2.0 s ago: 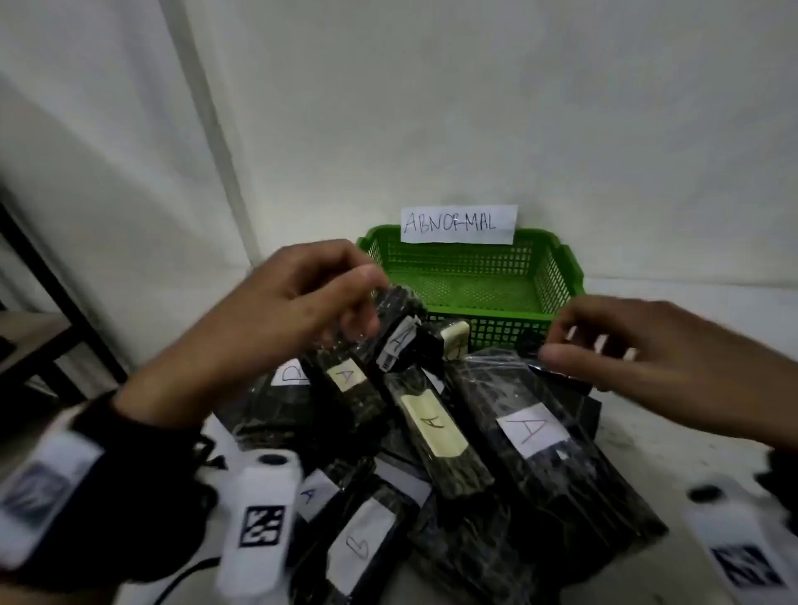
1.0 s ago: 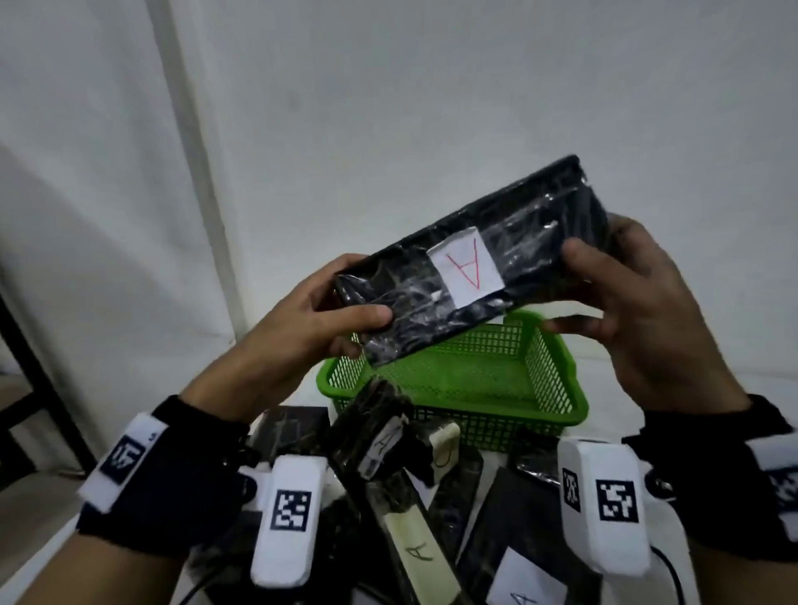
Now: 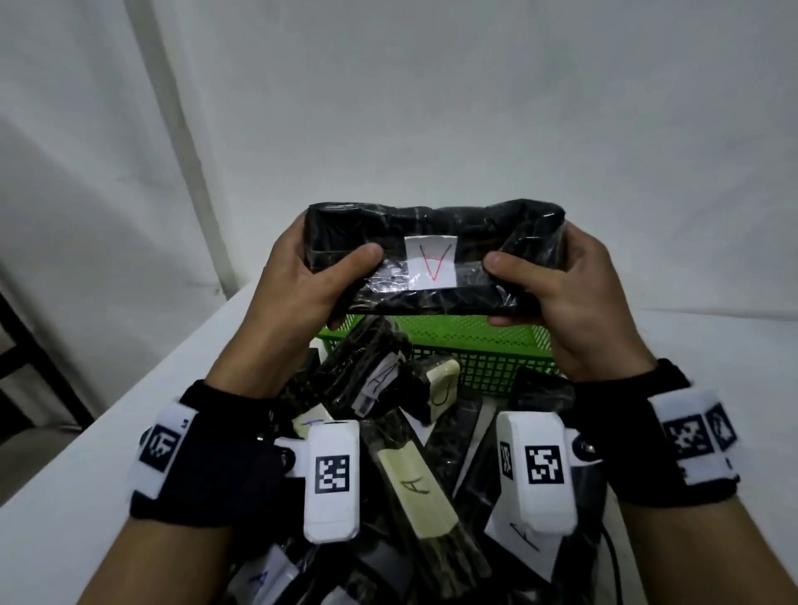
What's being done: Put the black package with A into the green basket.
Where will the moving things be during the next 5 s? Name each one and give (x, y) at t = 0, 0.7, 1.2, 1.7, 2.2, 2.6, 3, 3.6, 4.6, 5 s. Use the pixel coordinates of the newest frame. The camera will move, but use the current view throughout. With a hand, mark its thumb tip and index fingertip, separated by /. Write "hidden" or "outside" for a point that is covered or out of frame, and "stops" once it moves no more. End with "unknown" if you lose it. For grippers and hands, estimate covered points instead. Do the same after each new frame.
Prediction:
long black package with red A label: (434, 257) (459, 221) (469, 240) (453, 237) (466, 243) (482, 242) (483, 240) (452, 268) (462, 226) (495, 229)
left hand: (375, 245)/(365, 227) (388, 221)/(379, 226) (368, 209)/(387, 220) (388, 255)/(332, 196) (405, 244)/(370, 208) (387, 232)/(390, 190) (410, 223)/(426, 167) (409, 260)/(394, 224) (409, 255)/(388, 194) (439, 257)/(465, 230)
right hand: (484, 257)/(496, 228) (523, 203)/(533, 206) (547, 189)/(548, 201) (498, 253)/(512, 233) (503, 223)/(534, 207) (518, 228)/(595, 190) (442, 268)/(472, 180) (513, 269)/(488, 225) (473, 242)/(516, 170) (493, 245)/(507, 187)

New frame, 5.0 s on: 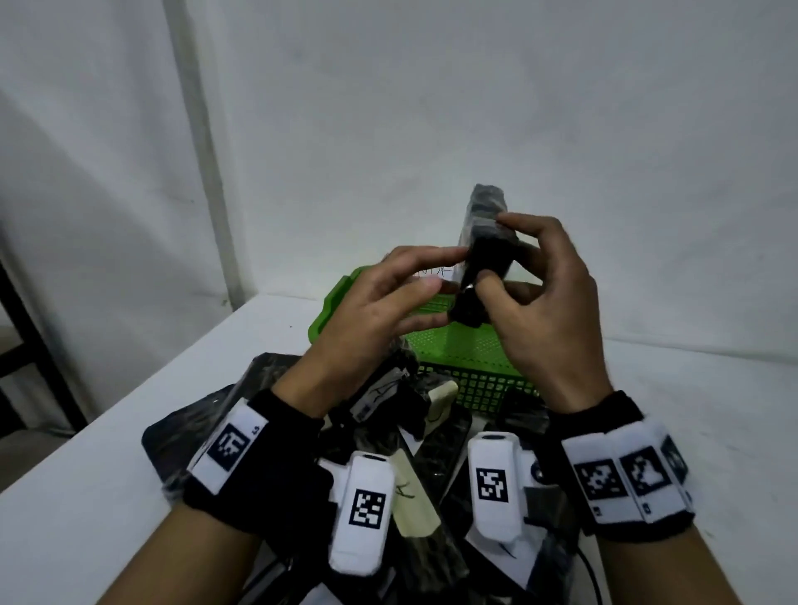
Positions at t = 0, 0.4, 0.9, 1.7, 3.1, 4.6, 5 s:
long black package with red A label: (484, 253) (432, 219) (479, 251) (459, 277) (451, 262) (423, 195) (435, 205)
left hand: (435, 276)/(461, 254) (433, 285)/(418, 228) (450, 333)/(456, 251) (417, 304)/(442, 263) (393, 313)/(411, 225) (365, 202)/(354, 182) (422, 156)/(414, 130)
right hand: (484, 269)/(499, 219) (455, 272)/(468, 225) (467, 277)/(504, 204) (445, 275)/(465, 232) (513, 243)/(497, 212) (442, 242)/(461, 216) (451, 166)/(448, 135)

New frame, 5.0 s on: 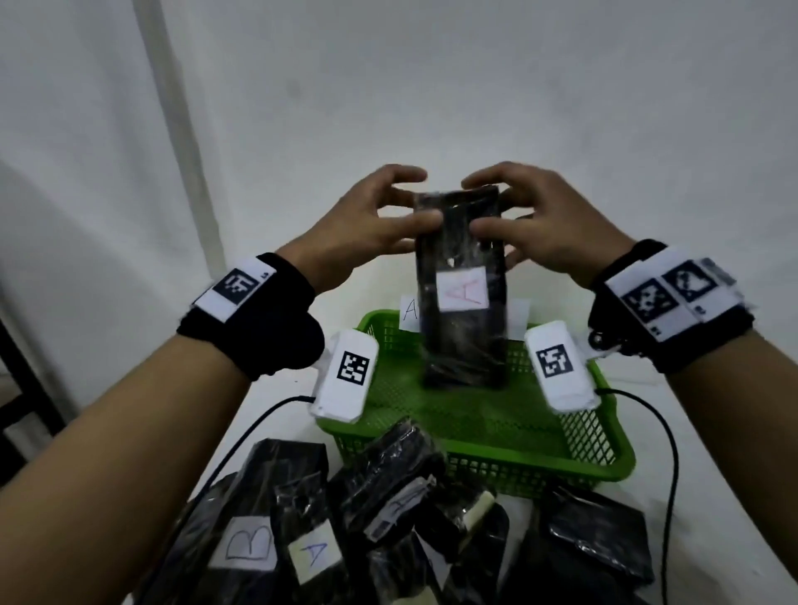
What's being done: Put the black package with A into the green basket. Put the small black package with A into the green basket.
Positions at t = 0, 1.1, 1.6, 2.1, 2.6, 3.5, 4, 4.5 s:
long black package with red A label: (461, 288) (423, 338) (420, 364) (426, 377) stops
small black package with A label: (389, 483) (389, 483) (389, 483) (389, 483) (422, 448) (471, 376) (473, 379) (485, 375)
left hand: (440, 216)/(429, 182) (388, 295)/(384, 299) (387, 304)/(393, 313) (367, 268)/(379, 276) (396, 340)/(402, 335) (461, 398)/(462, 370) (461, 399)/(465, 376) (467, 409)/(469, 347)
right hand: (474, 223)/(468, 187) (430, 363)/(419, 316) (427, 379)/(415, 354) (407, 319)/(411, 303) (432, 479)/(416, 404) (488, 400)/(486, 364) (483, 404)/(489, 366) (511, 364)/(483, 366)

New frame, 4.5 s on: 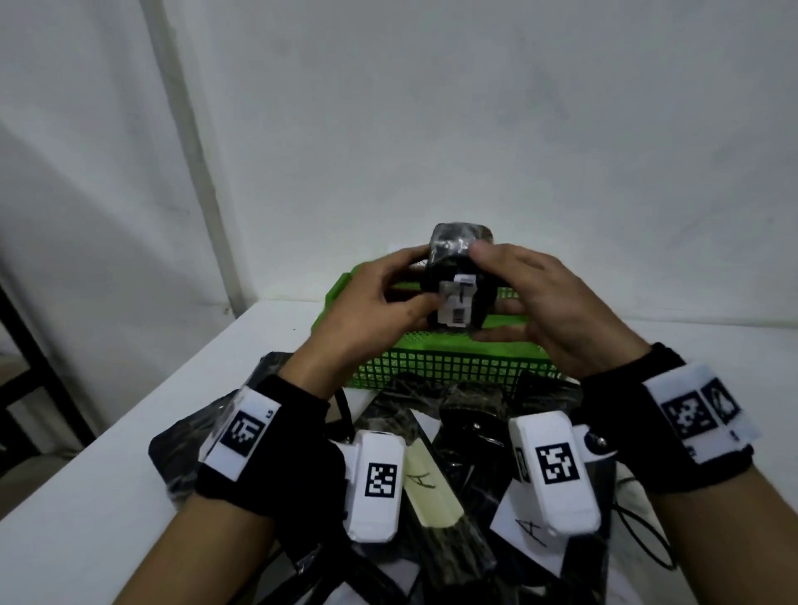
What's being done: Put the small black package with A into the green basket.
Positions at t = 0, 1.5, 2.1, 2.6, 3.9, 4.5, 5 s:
small black package with A label: (459, 276) (463, 275) (462, 264) (463, 261) (458, 265) (484, 269) (475, 274)
left hand: (441, 292)/(442, 246) (445, 292)/(440, 252) (453, 289)/(431, 243) (435, 287)/(434, 240) (435, 272)/(437, 265) (452, 280)/(455, 255) (454, 279)/(449, 271)
right hand: (472, 237)/(453, 256) (479, 239)/(467, 253) (465, 250)/(483, 202) (469, 262)/(491, 239) (472, 267)/(481, 242) (479, 275)/(488, 230) (474, 268)/(483, 249)

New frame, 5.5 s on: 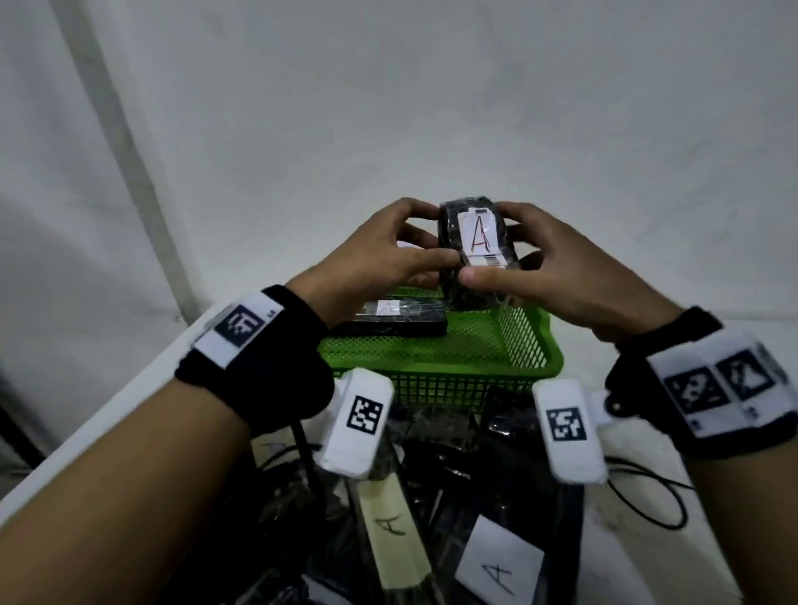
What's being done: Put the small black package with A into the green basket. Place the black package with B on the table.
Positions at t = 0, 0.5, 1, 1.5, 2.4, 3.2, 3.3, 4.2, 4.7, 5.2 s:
small black package with A label: (475, 252) (474, 260) (466, 288) (459, 309) (454, 303) (468, 314) stops
black package with B label: (221, 415) (221, 415) (221, 415) (221, 415) (221, 415) (221, 415) (221, 415) (242, 299) (435, 275) (406, 289)
left hand: (457, 255)/(444, 215) (438, 275)/(444, 279) unknown
right hand: (457, 273)/(475, 208) (467, 270)/(463, 243) unknown

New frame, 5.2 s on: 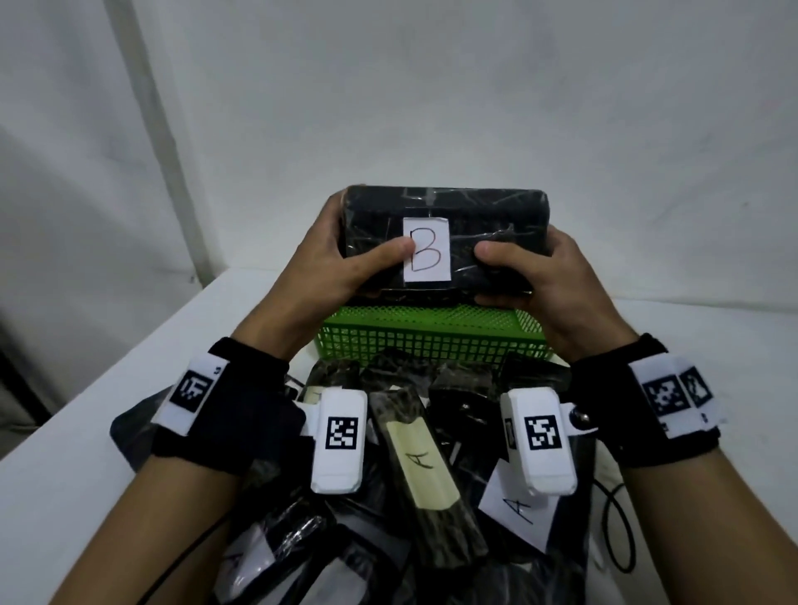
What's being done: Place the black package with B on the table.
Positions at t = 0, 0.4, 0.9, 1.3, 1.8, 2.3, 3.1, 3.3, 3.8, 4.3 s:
black package with B label: (444, 242) (446, 227) (451, 241) (455, 224) (448, 242) (440, 242) (461, 241) (441, 231) (455, 229) (496, 220)
left hand: (408, 237)/(382, 198) (408, 232)/(374, 173) (412, 221)/(388, 217) (405, 239)/(383, 199) (410, 232)/(380, 192) (398, 225)/(375, 202) (374, 213)/(401, 188) (406, 205)/(404, 186) (420, 188)/(452, 213) (448, 307)/(469, 220)
right hand: (472, 248)/(481, 230) (474, 249)/(506, 205) (483, 219)/(498, 223) (497, 220)/(533, 187) (485, 240)/(514, 200) (479, 237)/(506, 222) (507, 228)/(539, 202) (489, 234)/(530, 185) (437, 271)/(466, 177) (486, 218)/(501, 179)

